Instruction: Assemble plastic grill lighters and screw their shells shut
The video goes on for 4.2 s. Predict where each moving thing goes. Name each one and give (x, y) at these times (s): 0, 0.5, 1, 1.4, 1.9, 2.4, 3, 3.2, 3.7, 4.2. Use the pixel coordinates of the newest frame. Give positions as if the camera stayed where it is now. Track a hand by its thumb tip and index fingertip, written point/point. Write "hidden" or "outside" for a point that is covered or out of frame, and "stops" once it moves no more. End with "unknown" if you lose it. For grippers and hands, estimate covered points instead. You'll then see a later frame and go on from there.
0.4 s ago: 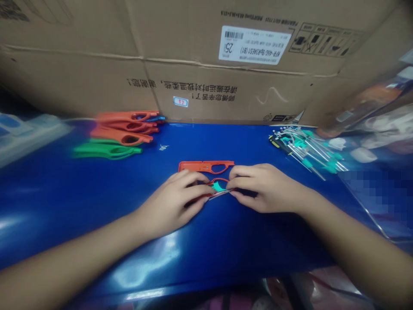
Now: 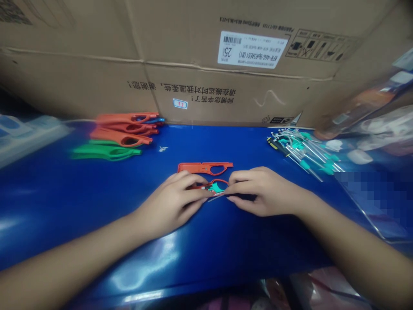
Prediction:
small clear gas tank: hidden hidden hidden hidden (252, 154) (197, 176) (197, 179) (198, 178) (201, 182) (195, 184)
left hand: (204, 199)/(216, 197) (202, 196)/(215, 193) (201, 196)/(214, 194) (201, 196)/(214, 193) (206, 197)/(214, 184) (200, 182)/(207, 178) (202, 185)/(207, 176) (202, 186)/(206, 173) (205, 185)/(206, 179) (206, 186)/(206, 187)
right hand: (233, 197)/(224, 198) (295, 148)/(291, 144) (296, 154)/(292, 151) (292, 153)/(290, 150) (254, 148)/(257, 145) (218, 196)/(214, 182) (222, 197)/(219, 197) (223, 195)/(221, 195) (221, 195)/(217, 195) (224, 188)/(216, 186)

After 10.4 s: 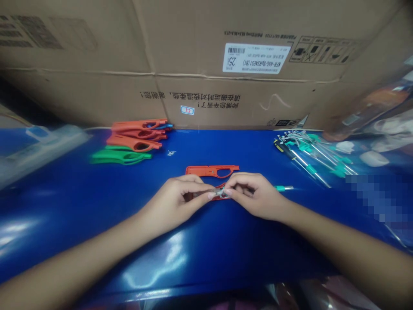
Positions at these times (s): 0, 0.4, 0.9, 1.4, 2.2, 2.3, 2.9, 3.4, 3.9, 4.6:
orange lighter shell half: (211, 171) (211, 171) (211, 171) (211, 171) (211, 170) (210, 171) (212, 170) (212, 170) (212, 170) (223, 167)
left hand: (214, 196)/(222, 192) (211, 197)/(212, 197) (206, 195)/(211, 192) (205, 196)/(211, 195) (205, 196)/(210, 195) (204, 196)/(210, 195) (208, 200)/(217, 192) (207, 198)/(223, 195) (207, 199)/(225, 194) (204, 188)/(216, 178)
right hand: (226, 191)/(226, 196) (232, 185)/(226, 186) (232, 185)/(226, 186) (229, 196)/(217, 190) (227, 212)/(213, 194) (227, 211)/(213, 195) (230, 192)/(223, 190) (239, 193)/(225, 192) (235, 193)/(225, 191) (237, 174)/(236, 175)

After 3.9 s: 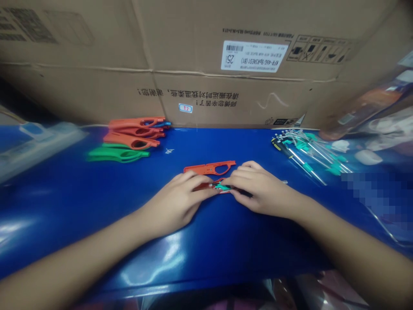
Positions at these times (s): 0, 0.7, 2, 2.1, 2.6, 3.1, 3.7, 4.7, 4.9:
orange lighter body with green trigger and metal nozzle: (220, 187) (221, 187) (221, 189) (221, 189) (220, 189) (218, 188) (217, 181) (218, 200) (218, 203)
orange lighter shell half: (209, 168) (221, 165) (215, 187) (215, 187) (215, 187) (214, 186) (214, 179) (214, 200) (214, 202)
left hand: (205, 197)/(222, 191) (202, 186)/(214, 176) (207, 196)/(211, 185) (207, 196)/(211, 186) (206, 197)/(209, 186) (207, 193)/(209, 184) (203, 187)/(203, 180) (213, 211)/(222, 201) (214, 213)/(221, 203)
right hand: (233, 191)/(223, 189) (235, 172)/(234, 173) (228, 195)/(221, 183) (228, 195)/(221, 183) (225, 195)/(219, 183) (225, 193)/(217, 183) (227, 186)/(224, 177) (226, 202)/(217, 195) (227, 204)/(218, 199)

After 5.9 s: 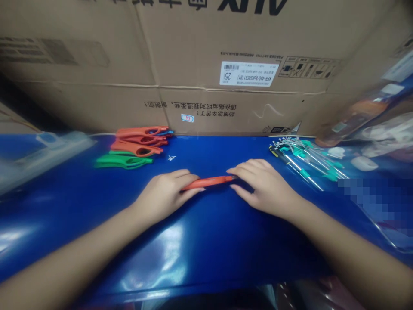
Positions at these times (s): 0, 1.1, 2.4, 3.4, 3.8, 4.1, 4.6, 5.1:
orange lighter body with green trigger and metal nozzle: (212, 182) (207, 179) (217, 185) (218, 187) (219, 181) (221, 184) stops
orange lighter shell half: (208, 182) (202, 179) (213, 185) (211, 187) (213, 181) (213, 185) (214, 187) (216, 187)
black and yellow screwdriver: (284, 158) (284, 158) (284, 158) (284, 158) (284, 158) (281, 153) (284, 150) (277, 151)
left hand: (202, 191)/(200, 185) (205, 188)/(196, 193) (202, 181)/(207, 191) (202, 195)/(208, 180) (196, 188)/(200, 179) (197, 192)/(201, 184) (199, 196)/(204, 186) (200, 197)/(205, 186)
right hand: (234, 185)/(228, 176) (246, 171)/(241, 172) (236, 186)/(232, 181) (235, 183)/(237, 183) (242, 180)/(239, 177) (273, 152)/(275, 151) (280, 152)/(282, 151) (271, 154)/(269, 150)

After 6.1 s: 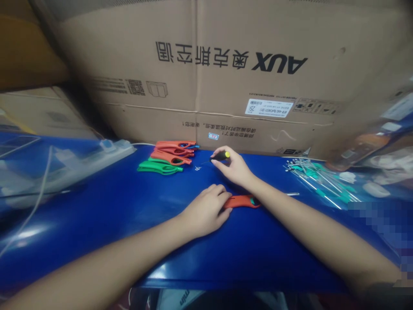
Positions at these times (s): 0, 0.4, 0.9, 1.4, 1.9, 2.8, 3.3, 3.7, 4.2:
black and yellow screwdriver: (216, 158) (213, 158) (217, 159) (231, 153) (232, 154) (258, 160) (262, 181) (260, 182) (265, 182)
small silver screw: hidden hidden hidden (204, 159) (205, 159) (225, 171) (234, 197) (235, 196) (238, 201)
left hand: (231, 208)/(233, 202) (232, 209)/(232, 203) (232, 202)/(228, 195) (207, 178)/(208, 164) (208, 180)/(207, 163) (227, 185)/(228, 177) (242, 201)/(240, 196) (239, 199)/(240, 202) (241, 204)/(243, 205)
right hand: (213, 161)/(215, 155) (210, 160)/(213, 156) (216, 160)/(220, 156) (231, 151)/(235, 151) (232, 150)/(236, 151) (261, 152)/(265, 150) (265, 170)/(268, 168) (263, 170)/(266, 170) (267, 170)/(271, 167)

